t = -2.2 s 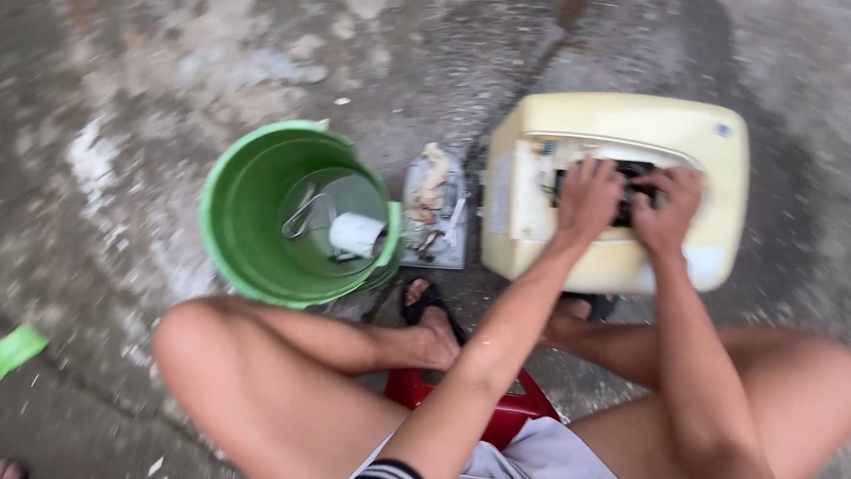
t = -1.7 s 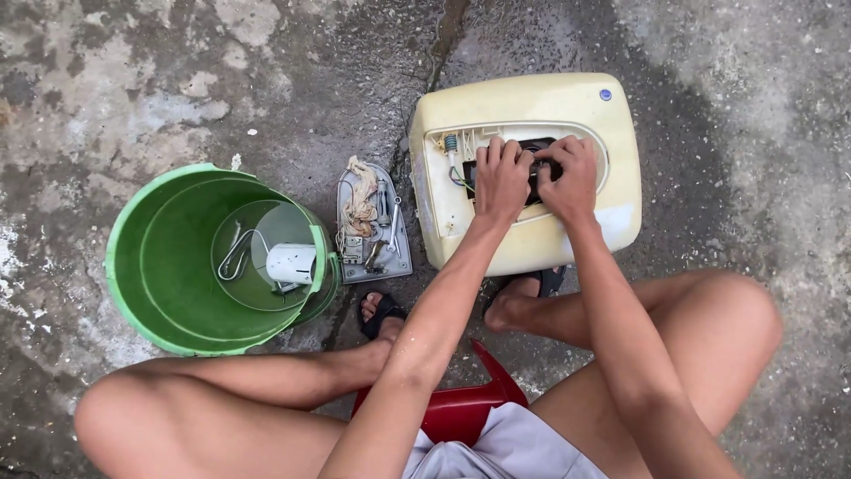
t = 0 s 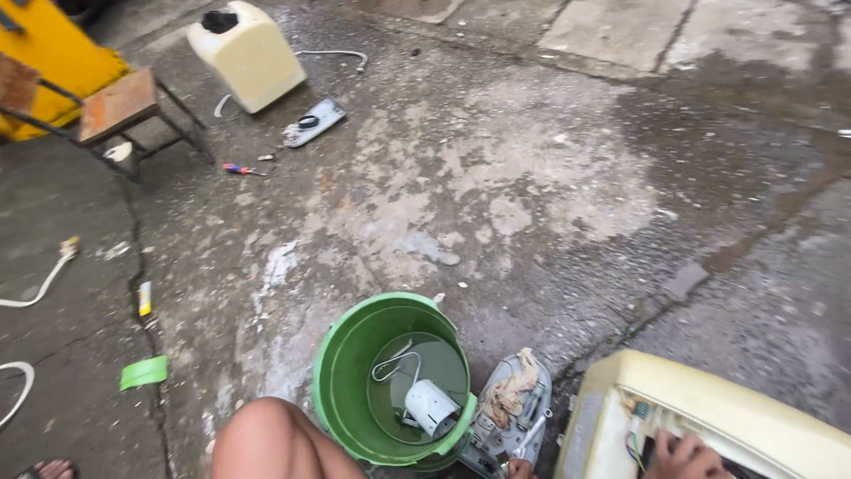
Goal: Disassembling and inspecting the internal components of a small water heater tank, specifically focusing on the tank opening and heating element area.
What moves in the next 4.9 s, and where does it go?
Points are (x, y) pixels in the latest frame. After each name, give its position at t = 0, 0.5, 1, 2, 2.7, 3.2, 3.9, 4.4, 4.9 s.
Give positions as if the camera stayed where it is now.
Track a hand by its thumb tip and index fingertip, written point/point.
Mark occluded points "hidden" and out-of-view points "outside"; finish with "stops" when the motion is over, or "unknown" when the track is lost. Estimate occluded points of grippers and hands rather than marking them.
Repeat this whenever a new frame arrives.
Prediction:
small metal clamp bracket: hidden hidden outside (700, 463) (700, 459) (703, 451) (698, 448) (710, 446) (714, 455)
left hand: (676, 434)/(688, 425) (700, 464)/(729, 473) (723, 473)/(716, 476) (732, 470)/(729, 475) (732, 471)/(729, 476) (731, 470)/(729, 474) (733, 471)/(731, 476) (730, 473)/(730, 477) (726, 474)/(725, 472)

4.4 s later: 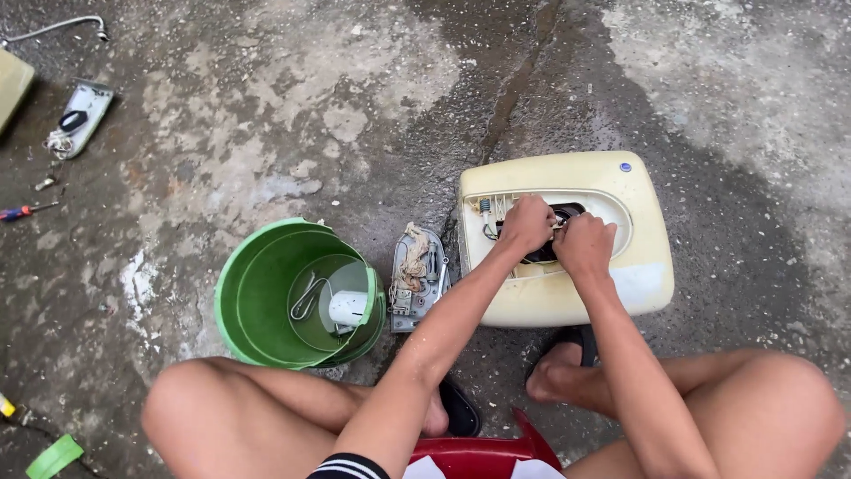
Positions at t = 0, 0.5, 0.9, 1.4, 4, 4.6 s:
left hand: (551, 224)/(552, 226) (547, 224)/(548, 224) (548, 223)/(548, 226) (551, 219)/(553, 222) outside outside
right hand: (565, 233)/(566, 237) (564, 219)/(560, 217) (563, 220)/(566, 219) (564, 218)/(568, 219) (569, 213)/(563, 212) (568, 205)/(563, 204)

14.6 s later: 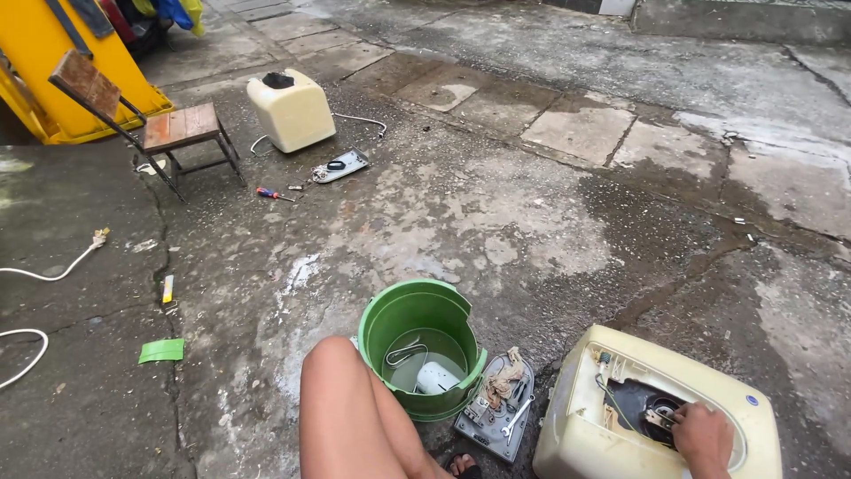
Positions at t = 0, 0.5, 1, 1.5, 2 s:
right hand: (681, 421)/(675, 418) (682, 422)/(677, 419) (680, 410)/(693, 420) (673, 416)/(679, 415) (677, 417)/(681, 420)

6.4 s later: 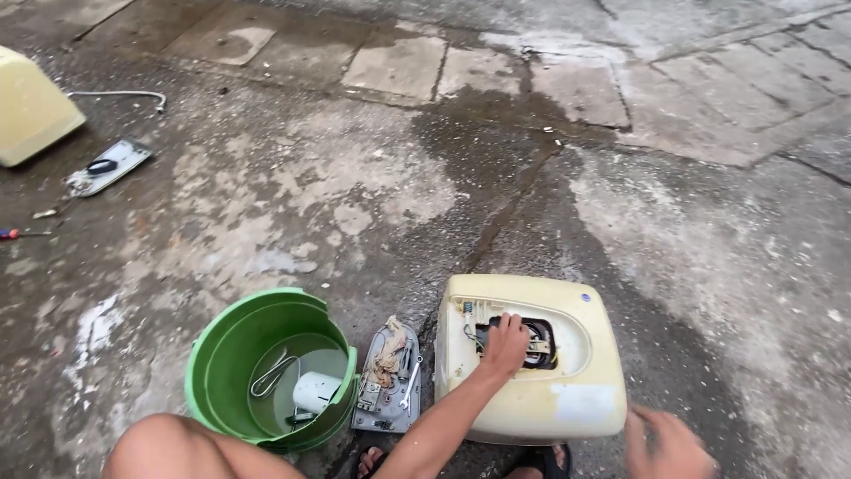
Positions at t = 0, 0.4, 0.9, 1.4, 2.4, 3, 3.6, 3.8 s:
left hand: (513, 342)/(518, 335) (516, 340)/(519, 339) (522, 338)/(524, 342) (522, 340)/(528, 346) (517, 335)/(525, 345) (397, 402)/(401, 389) (408, 399)/(407, 403) (408, 395)/(406, 398)
right hand: (600, 406)/(605, 394) (535, 348)/(536, 355) (538, 351)/(534, 349) (549, 351)/(546, 363) (555, 342)/(555, 344) (550, 338)/(547, 342) (540, 336)/(542, 339) (543, 342)/(540, 338)

